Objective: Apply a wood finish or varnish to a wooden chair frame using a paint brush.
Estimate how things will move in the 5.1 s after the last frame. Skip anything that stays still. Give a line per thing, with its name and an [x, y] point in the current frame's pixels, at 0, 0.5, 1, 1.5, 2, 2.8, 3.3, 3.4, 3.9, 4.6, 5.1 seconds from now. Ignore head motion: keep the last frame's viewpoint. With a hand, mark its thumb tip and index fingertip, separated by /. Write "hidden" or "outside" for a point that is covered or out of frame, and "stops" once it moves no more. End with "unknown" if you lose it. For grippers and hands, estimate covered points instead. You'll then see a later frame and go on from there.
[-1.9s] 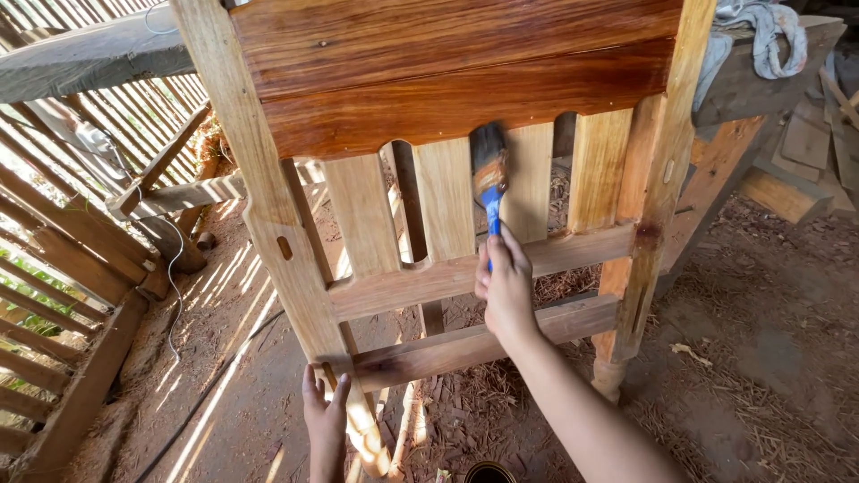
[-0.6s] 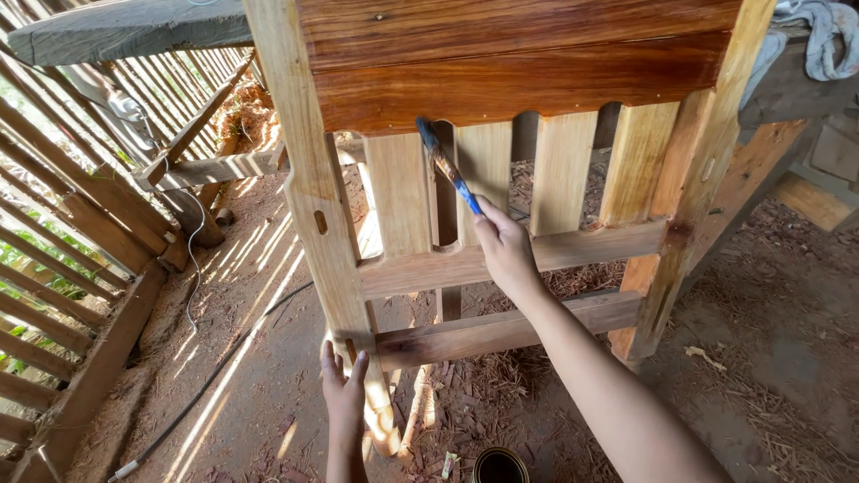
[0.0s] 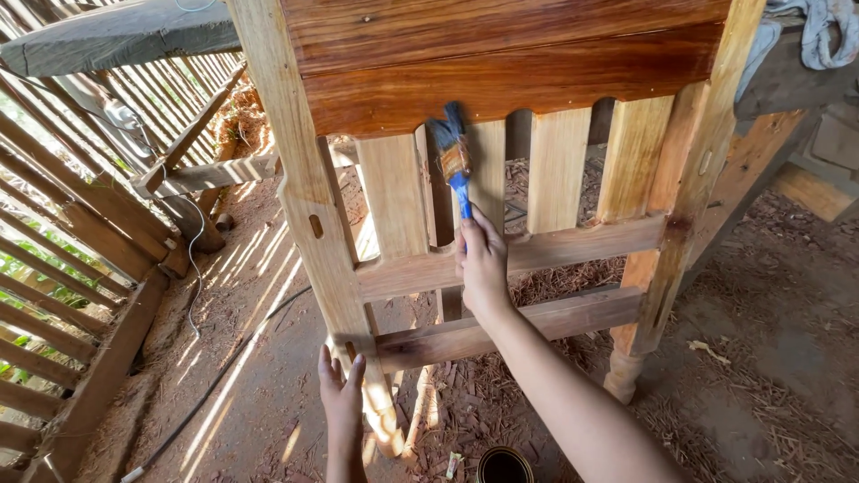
blue-handled paint brush: [458, 178] [440, 203] [441, 191] [438, 177] [410, 212] [357, 186] [375, 192] [370, 197] [368, 184] [375, 192] [363, 204]
left hand: [361, 357]/[325, 347] [360, 357]/[323, 345] [360, 357]/[322, 346] [359, 356]/[322, 345] [357, 354]/[318, 345] [348, 353]/[313, 346] [347, 353]/[310, 346] [347, 352]/[310, 346] [345, 355]/[309, 347] [323, 364]/[311, 354] [323, 366]/[311, 357]
right hand: [461, 226]/[456, 204] [437, 244]/[432, 228] [439, 226]/[429, 229] [441, 221]/[432, 205] [433, 257]/[424, 245] [370, 229]/[364, 210] [382, 235]/[377, 216] [382, 239]/[380, 218] [374, 235]/[365, 223] [385, 242]/[374, 234] [368, 248]/[360, 249]

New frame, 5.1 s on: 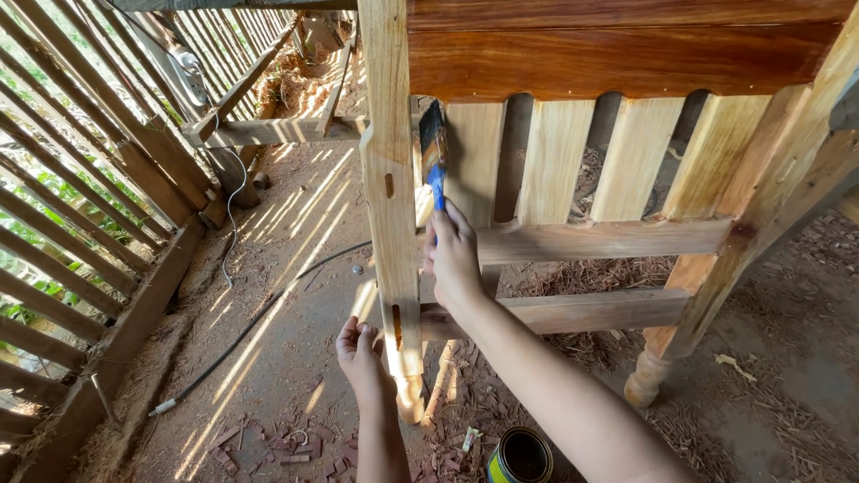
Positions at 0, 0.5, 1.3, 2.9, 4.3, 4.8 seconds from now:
blue-handled paint brush: [435, 169] [429, 164] [429, 166] [428, 258] [422, 171] [410, 186]
left hand: [367, 329]/[355, 319] [361, 329]/[352, 321] [366, 328]/[358, 320] [428, 267]/[420, 268] [414, 175]/[415, 165] [405, 193]/[406, 184]
right hand: [435, 213]/[426, 213] [427, 196]/[419, 200] [408, 198]/[404, 207] [557, 355]/[536, 311] unknown

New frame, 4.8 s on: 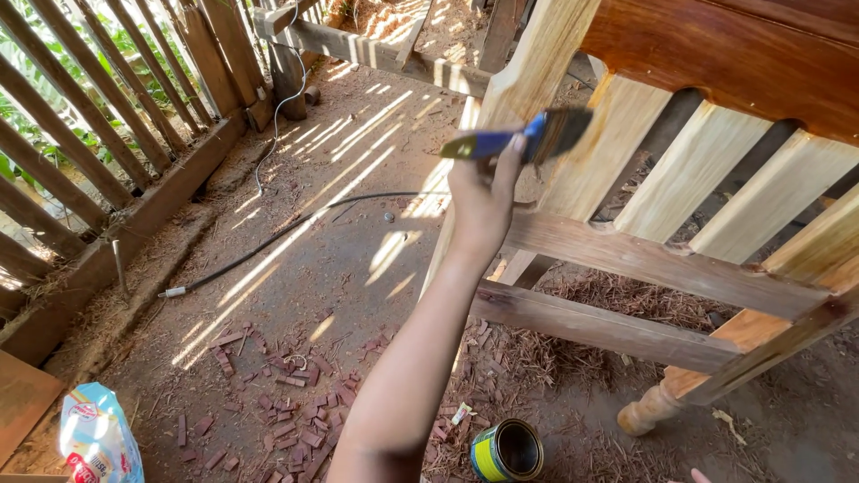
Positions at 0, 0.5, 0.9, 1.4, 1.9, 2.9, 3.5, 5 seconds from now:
blue-handled paint brush: [526, 138] [509, 178] [520, 136] [556, 115] [516, 132] [504, 131] [502, 54] [711, 109]
left hand: [519, 144]/[520, 134] [523, 176]/[506, 158] [527, 147]/[512, 126] [549, 123]/[541, 118] [518, 127]/[513, 108] [512, 116]/[498, 106] [499, 37]/[480, 22] [694, 106]/[690, 99]

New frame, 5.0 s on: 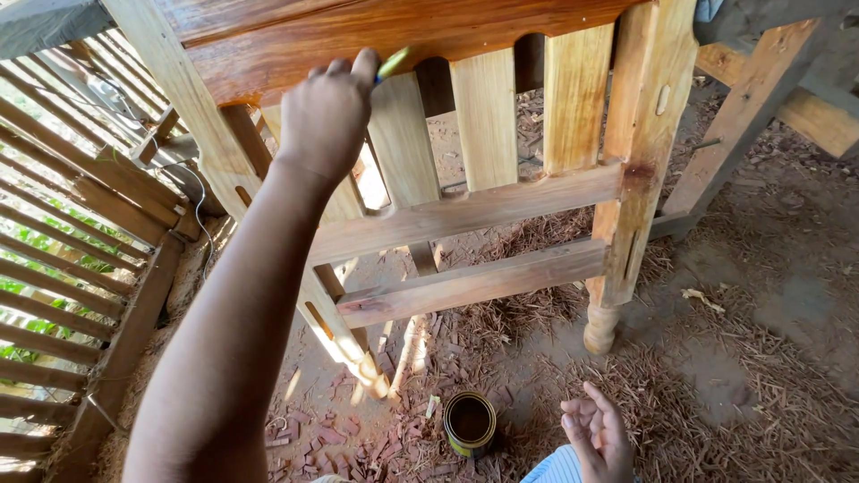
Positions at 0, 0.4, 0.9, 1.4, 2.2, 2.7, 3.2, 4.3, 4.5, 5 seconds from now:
blue-handled paint brush: [378, 75] [374, 203] [345, 107] [350, 147] [362, 141] [313, 183] [253, 128] [255, 146] [283, 208] [293, 213]
left hand: [358, 82]/[356, 76] [400, 223]/[417, 209] [386, 137]/[388, 118] [376, 176]/[389, 156] [360, 159]/[386, 140] [313, 186]/[309, 175] [256, 134]/[247, 132] [251, 152]/[248, 148] [279, 220]/[278, 219] [289, 216]/[289, 207]

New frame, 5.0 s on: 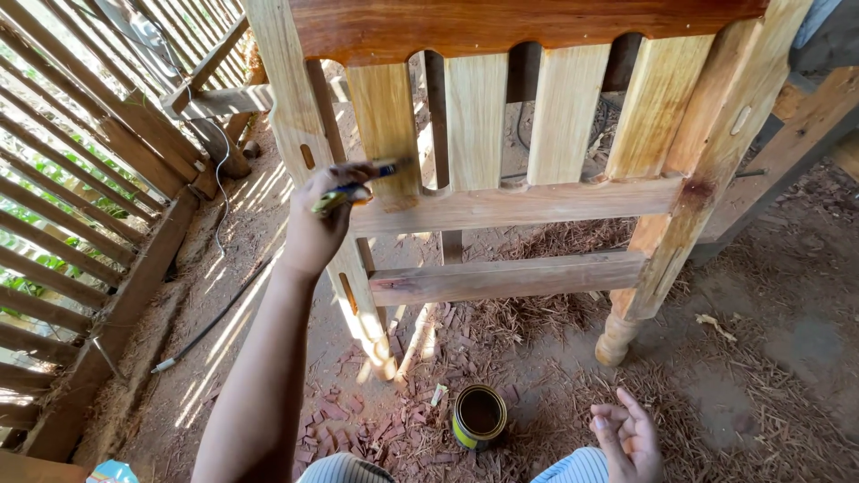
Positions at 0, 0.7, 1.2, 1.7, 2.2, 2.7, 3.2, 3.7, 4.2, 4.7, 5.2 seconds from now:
blue-handled paint brush: [362, 184] [387, 190] [340, 131] [414, 208] [465, 112] [403, 139] [417, 129] [423, 142] [425, 156] [423, 164] [456, 133]
left hand: [357, 187]/[361, 178] [394, 209]/[391, 203] [331, 131]/[331, 127] [411, 217]/[425, 212] [443, 127]/[453, 107] [409, 127]/[390, 115] [428, 122]/[414, 115] [429, 130]/[410, 121] [426, 142]/[409, 129] [425, 153]/[405, 143] [447, 150]/[445, 139]

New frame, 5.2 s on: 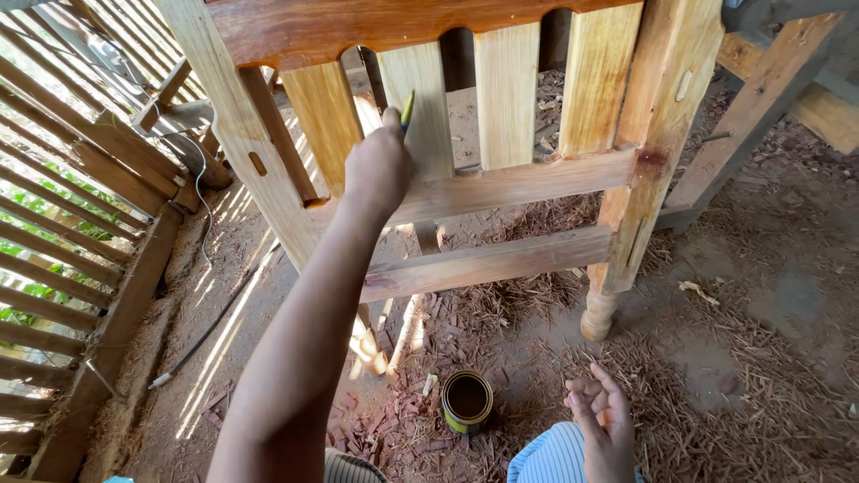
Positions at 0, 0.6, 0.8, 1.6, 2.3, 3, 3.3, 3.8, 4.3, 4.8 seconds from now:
blue-handled paint brush: [403, 125] [402, 113] [388, 150] [382, 199] [393, 87] [380, 214] [394, 228] [448, 323] [423, 316] [317, 159]
left hand: [395, 142]/[393, 131] [390, 129]/[387, 119] [385, 160]/[381, 152] [387, 189]/[377, 184] [368, 95]/[376, 93] [407, 221]/[409, 209] [386, 236]/[390, 222] [438, 330]/[441, 311] [400, 315]/[399, 303] [329, 302]/[316, 295]
right hand: [578, 395]/[592, 369] [580, 397]/[593, 370] [580, 396]/[593, 369] [579, 398]/[593, 370] [580, 397]/[594, 372] [580, 398]/[592, 371] [572, 395]/[582, 368] [448, 342]/[443, 294] [419, 305]/[406, 288] [304, 168]/[316, 163]

